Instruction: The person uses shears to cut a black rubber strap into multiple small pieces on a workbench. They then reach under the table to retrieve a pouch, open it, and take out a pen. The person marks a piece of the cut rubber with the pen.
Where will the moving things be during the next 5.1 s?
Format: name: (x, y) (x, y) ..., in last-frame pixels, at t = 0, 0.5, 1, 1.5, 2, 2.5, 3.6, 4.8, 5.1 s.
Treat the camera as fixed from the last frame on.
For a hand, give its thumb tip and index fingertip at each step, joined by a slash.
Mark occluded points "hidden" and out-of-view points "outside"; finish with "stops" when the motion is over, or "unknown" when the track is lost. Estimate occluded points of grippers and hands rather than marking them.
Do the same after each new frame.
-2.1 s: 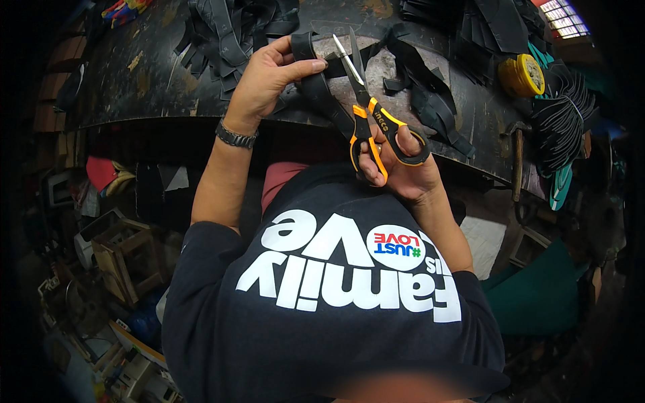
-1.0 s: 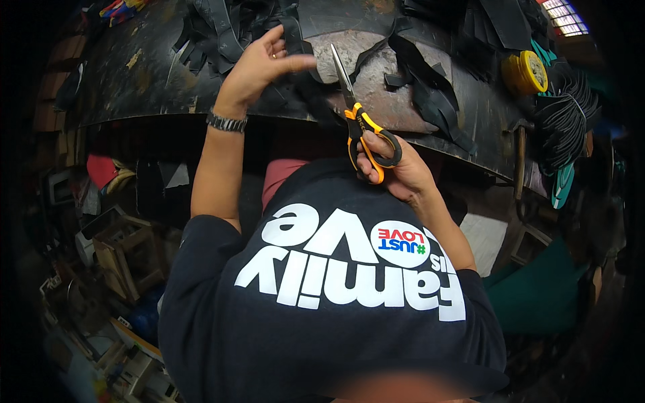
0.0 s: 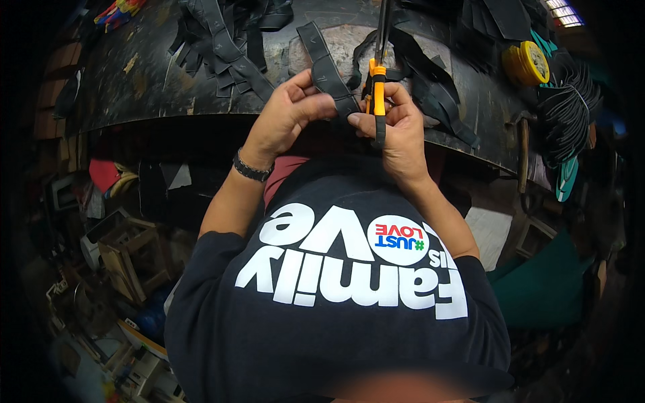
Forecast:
orange and black shears: (379, 71) (362, 88) (355, 105) (353, 105) (350, 105) (351, 103) (361, 95) (396, 99) (400, 96)
black rubber strip: (331, 81) (284, 40) (309, 47) (317, 33) (319, 40) (318, 43) outside hidden hidden
black rubber strip: (358, 62) (358, 62) (358, 62) (358, 62) (358, 62) (358, 62) (358, 62) (379, 66) (377, 73)
left hand: (328, 93)/(337, 73) (293, 50)/(287, 33) (306, 54)/(310, 42) (323, 56)/(309, 17) (325, 54)/(303, 9) (319, 52)/(311, 28) (265, 18)/outside (381, 62)/(371, 43) (381, 64)/(373, 50)
right hand: (352, 119)/(367, 92) (350, 133)/(358, 117) (358, 141)/(350, 128) (363, 138)/(345, 129) (361, 135)/(350, 133) (361, 135)/(351, 131) (367, 121)/(360, 130) (412, 112)/(388, 130) (415, 110)/(390, 126)

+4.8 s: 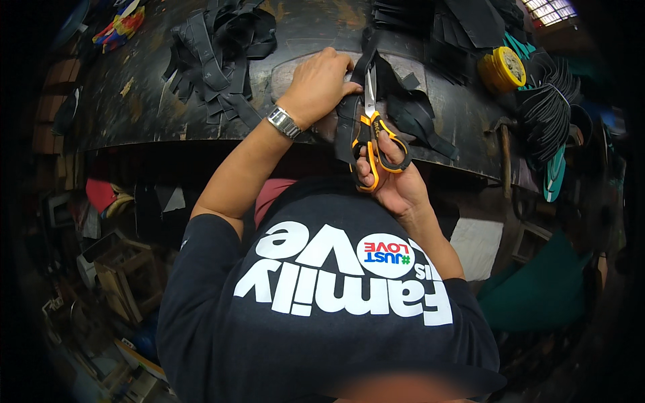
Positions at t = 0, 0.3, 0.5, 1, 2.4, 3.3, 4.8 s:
orange and black shears: (371, 119) (375, 115) (376, 117) (343, 131) (346, 139) (330, 135) (363, 127)
black rubber strip: (355, 89) (354, 95) (343, 87) (303, 78) (295, 80) (286, 79) (340, 67)
left hand: (357, 84)/(348, 67) (358, 86)/(350, 73) (346, 67)/(334, 68) (307, 66)/(304, 61) (297, 73)/(299, 64) (302, 82)/(300, 70) (341, 53)/(348, 51)
right hand: (387, 130)/(366, 149) (390, 127)/(368, 145) (392, 133)/(369, 148) (369, 144)/(348, 166) (366, 156)/(351, 175) (340, 154)/(339, 167) (387, 147)/(363, 165)

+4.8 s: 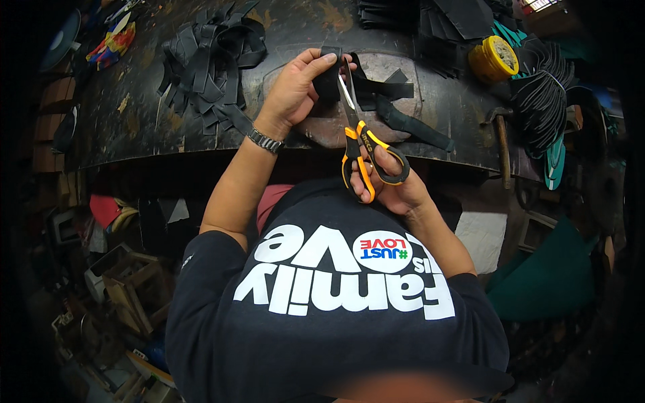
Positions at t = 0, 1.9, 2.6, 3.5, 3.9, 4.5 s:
orange and black shears: (356, 129) (369, 136) (358, 139) (371, 128) (368, 129) (393, 50)
black rubber strip: (329, 71) (305, 71) (294, 73) (232, 86) stops
left hand: (330, 56)/(336, 54) (316, 83)/(311, 69) (304, 81)/(298, 68) outside/(433, 376) outside/(440, 382) (353, 135)/(368, 121)
right hand: (381, 147)/(358, 167) (364, 168)/(375, 158) (360, 170)/(366, 165) (361, 168)/(370, 158) (360, 170)/(368, 157) (394, 90)/(401, 70)

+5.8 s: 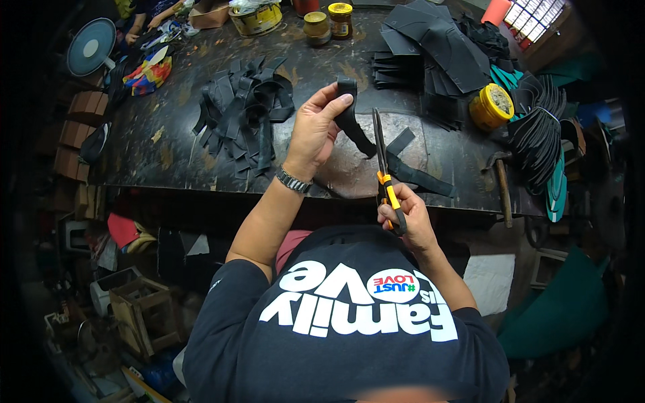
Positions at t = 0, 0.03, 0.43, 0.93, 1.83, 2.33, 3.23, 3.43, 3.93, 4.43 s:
orange and black shears: (384, 175) (383, 176) (371, 182) (367, 177) (378, 133) (383, 135) (373, 190) (371, 189) (370, 187) (418, 155)
black rubber strip: (349, 113) (347, 113) (338, 115) (340, 122) (348, 139) (354, 139) (327, 119) (325, 119) (325, 121) (275, 94)
left hand: (344, 96)/(344, 89) (343, 97)/(342, 89) (341, 105)/(333, 101) (346, 119)/(344, 111) (347, 115)/(352, 116) (358, 149)/(355, 140) (342, 132)/(333, 119) (340, 131)/(332, 119) (337, 133)/(331, 121) (280, 105)/(266, 82)
right hand: (379, 208)/(384, 197) (378, 208)/(383, 198) (369, 212)/(370, 201) (363, 206)/(365, 198) (366, 167)/(379, 145) (364, 173)/(377, 156) (374, 218)/(374, 212) (373, 217)/(373, 212) (371, 212)/(376, 208) (426, 185)/(433, 169)

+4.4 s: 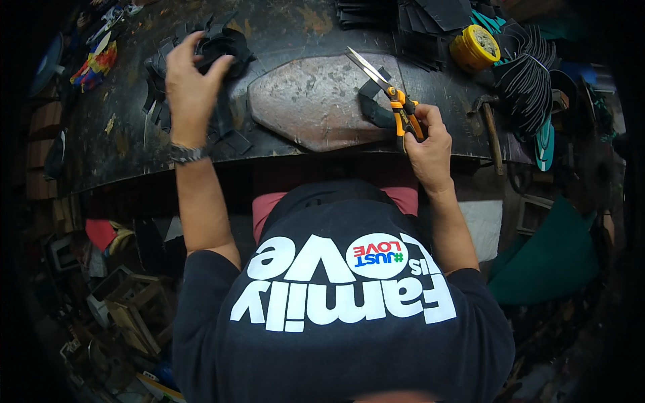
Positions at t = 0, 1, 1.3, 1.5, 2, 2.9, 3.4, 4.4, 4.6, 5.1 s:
orange and black shears: (396, 98) (430, 89) (387, 108) (382, 113) (379, 156) (389, 126) (387, 78) (394, 107) (377, 154) (393, 134)
black rubber strip: (375, 111) (384, 128) (320, 90) (319, 90) (306, 88) (316, 97) (352, 107) (340, 90) (331, 88) (306, 97)
left hand: (230, 59)/(211, 37) (366, 127)/(368, 114) (326, 91)/(328, 86) (328, 98)/(328, 88) (324, 95)/(320, 81) (341, 109)/(331, 89) (366, 139)/(359, 108) (352, 98)/(341, 88) (338, 84)/(328, 75) (309, 77)/(296, 68)
right hand: (409, 131)/(416, 112) (403, 133)/(407, 112) (376, 146)/(379, 131) (372, 153)/(377, 141) (381, 188)/(381, 174) (378, 161)/(387, 150) (362, 118)/(379, 98) (377, 146)/(386, 133) (379, 186)/(381, 175) (398, 164)/(400, 161)

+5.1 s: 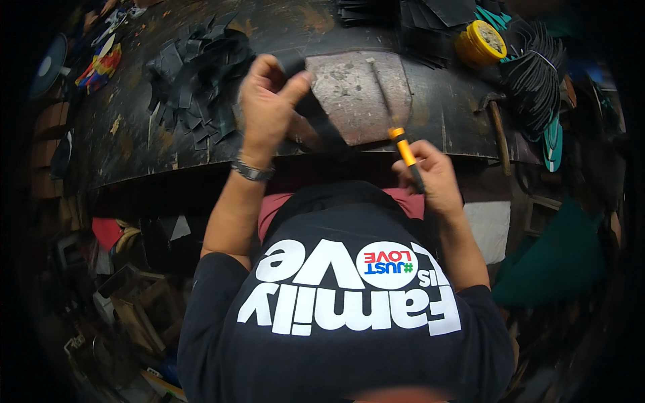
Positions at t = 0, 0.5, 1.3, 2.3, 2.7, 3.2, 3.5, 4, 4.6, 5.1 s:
orange and black shears: (397, 133) (448, 88) stops
left hand: (309, 75)/(296, 67) (236, 68)/(220, 45) (282, 102)/(274, 81) (360, 103)/(364, 80) (394, 128)/(405, 103) (375, 131)/(382, 105) (369, 133)/(373, 106) (371, 134)/(376, 108) stops
right hand: (402, 164)/(405, 161) (465, 109)/(468, 101) (319, 148)/(319, 97) (463, 178)/(455, 177) (452, 169)/(452, 169) (459, 151)/(467, 146) (464, 152)/(471, 147) (465, 154)/(472, 150) stops

